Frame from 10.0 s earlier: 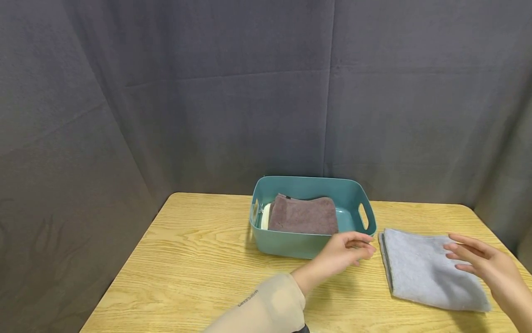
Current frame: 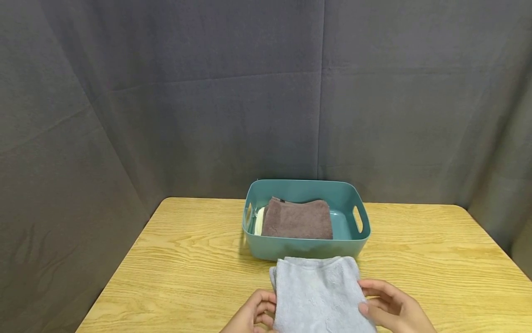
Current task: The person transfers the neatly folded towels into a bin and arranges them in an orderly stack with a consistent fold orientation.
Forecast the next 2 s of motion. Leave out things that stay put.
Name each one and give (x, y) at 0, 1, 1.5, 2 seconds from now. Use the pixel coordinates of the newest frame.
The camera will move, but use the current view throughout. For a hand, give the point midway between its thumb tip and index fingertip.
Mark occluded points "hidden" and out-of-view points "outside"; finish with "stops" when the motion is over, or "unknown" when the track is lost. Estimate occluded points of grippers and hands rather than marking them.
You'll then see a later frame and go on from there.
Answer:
folded light blue-gray towel: (319, 302) (318, 291) (319, 284) (320, 271)
right hand: (353, 285) (353, 268) (355, 258) (355, 244)

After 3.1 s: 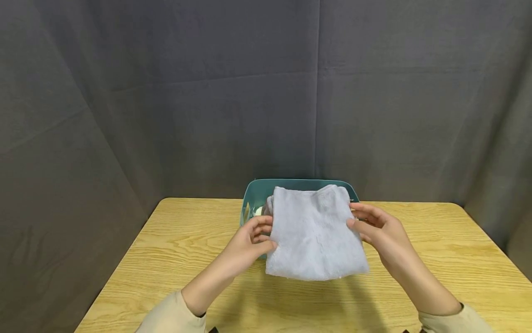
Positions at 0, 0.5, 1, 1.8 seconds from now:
folded light blue-gray towel: hidden (312, 225) (308, 214) (304, 204)

